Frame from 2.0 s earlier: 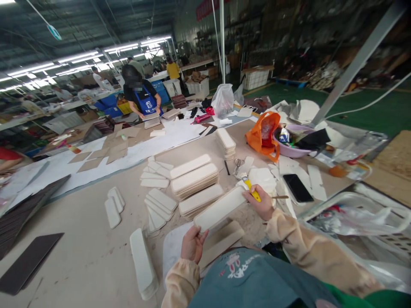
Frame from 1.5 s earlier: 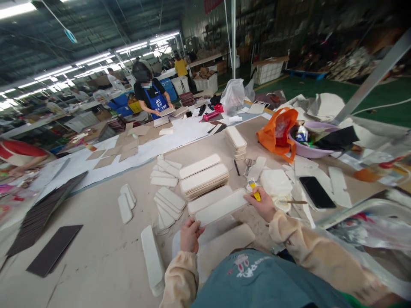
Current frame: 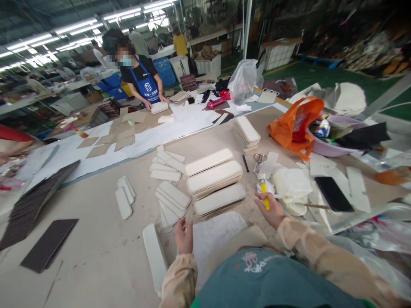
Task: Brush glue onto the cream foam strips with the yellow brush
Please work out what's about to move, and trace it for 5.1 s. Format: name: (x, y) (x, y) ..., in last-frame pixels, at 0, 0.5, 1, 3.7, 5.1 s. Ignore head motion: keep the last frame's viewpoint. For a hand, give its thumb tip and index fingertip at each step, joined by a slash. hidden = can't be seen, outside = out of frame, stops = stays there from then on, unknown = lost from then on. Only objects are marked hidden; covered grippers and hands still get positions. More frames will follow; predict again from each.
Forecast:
yellow glue brush: (265, 193) (280, 209) (283, 217) (272, 240) (322, 218)
left hand: (191, 220)/(186, 218) (199, 201)/(190, 188) (198, 199)/(193, 191) (217, 264)/(216, 251) (218, 268)/(216, 254)
right hand: (256, 201)/(261, 200) (271, 214)/(277, 213) (274, 222)/(279, 223) (268, 249)/(266, 241) (318, 210)/(319, 222)

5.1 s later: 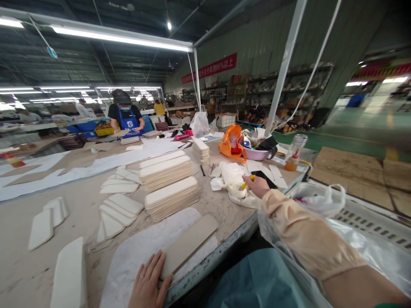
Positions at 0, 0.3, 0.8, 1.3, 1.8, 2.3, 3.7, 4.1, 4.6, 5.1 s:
yellow glue brush: (247, 182) (247, 180) (252, 180) (253, 187) (199, 225) (175, 245) (215, 216) (184, 244) (199, 233) (223, 216)
left hand: (166, 277)/(165, 254) (167, 277)/(165, 254) (167, 277)/(165, 254) (168, 277)/(162, 252) (170, 279)/(160, 250) (171, 279)/(156, 248) (170, 278)/(161, 252) (171, 279)/(157, 248) (170, 279)/(161, 252) (170, 277)/(161, 252)
right hand: (242, 176)/(248, 187) (243, 175)/(246, 183) (247, 174)/(248, 179) (248, 183)/(252, 191) (203, 219)/(201, 221) (176, 237)/(177, 244) (217, 210)/(216, 214) (185, 238)/(185, 243) (199, 228)/(199, 232) (223, 211)/(222, 216)

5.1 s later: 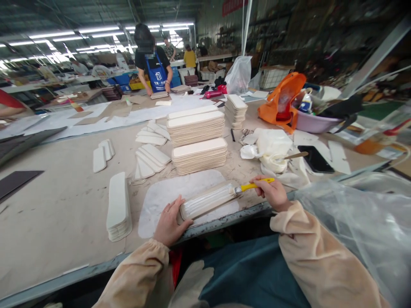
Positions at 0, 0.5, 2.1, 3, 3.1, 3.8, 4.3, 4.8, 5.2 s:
yellow glue brush: (252, 185) (241, 185) (260, 182) (263, 173) (264, 173) (262, 173) (261, 173) (266, 166) (264, 169)
cream foam strip: (117, 199) (117, 199) (117, 199) (117, 199) (117, 199) (117, 199) (116, 196) (117, 181) (228, 199)
left hand: (190, 220)/(184, 200) (190, 220)/(184, 200) (191, 221)/(184, 200) (129, 207)/(122, 213) (126, 207)/(121, 213) (121, 210)/(119, 216) (119, 212)/(120, 216) (97, 207)/(100, 201) (202, 213)/(201, 214)
right hand: (254, 180)/(251, 184) (247, 180)/(243, 183) (263, 176)/(259, 179) (273, 166)/(272, 174) (272, 166)/(272, 175) (270, 167)/(269, 174) (269, 167)/(268, 173) (278, 166)/(272, 167) (264, 172)/(262, 173)

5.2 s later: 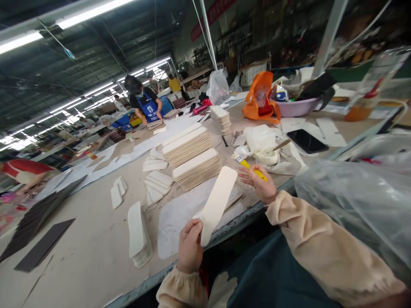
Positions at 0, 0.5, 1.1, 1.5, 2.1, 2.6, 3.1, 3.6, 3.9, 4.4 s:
yellow glue brush: (250, 168) (248, 170) (242, 176) (237, 179) (238, 179) (240, 178) (236, 186) (243, 182) (243, 177) (241, 172)
tan cardboard backing strip: (234, 198) (234, 198) (234, 198) (234, 198) (234, 198) (234, 198) (234, 198) (218, 210) (217, 207) (220, 202)
left hand: (204, 222)/(204, 223) (211, 221)/(214, 225) (195, 215)/(196, 214) (194, 216)/(189, 216) (195, 216)/(194, 216) (196, 216)/(195, 214) (196, 217)/(194, 213) (196, 216)/(195, 213) (196, 216)/(195, 212) (216, 204)/(214, 208)
right hand: (250, 171)/(251, 171) (243, 174)/(249, 174) (234, 181)/(240, 180) (231, 186)/(235, 184) (234, 188)/(236, 185) (237, 188)/(237, 184) (233, 195)/(233, 194) (238, 191)/(240, 186) (235, 187)/(240, 183) (233, 182)/(243, 177)

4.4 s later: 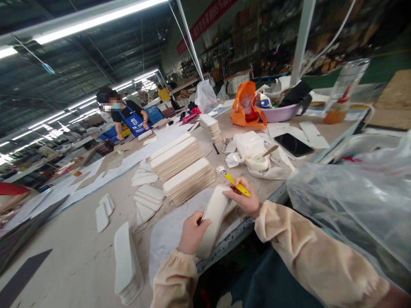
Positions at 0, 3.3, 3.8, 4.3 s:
cream foam strip: (213, 219) (236, 223) (237, 228) (239, 234)
tan cardboard backing strip: (214, 221) (237, 226) (238, 231) (239, 236)
left hand: (210, 220)/(209, 224) (242, 256)/(241, 248) (238, 250)/(242, 247) (238, 240)/(242, 239)
right hand: (227, 194)/(236, 187) (231, 186)/(241, 184) (229, 191)/(238, 187) (227, 195)/(236, 189)

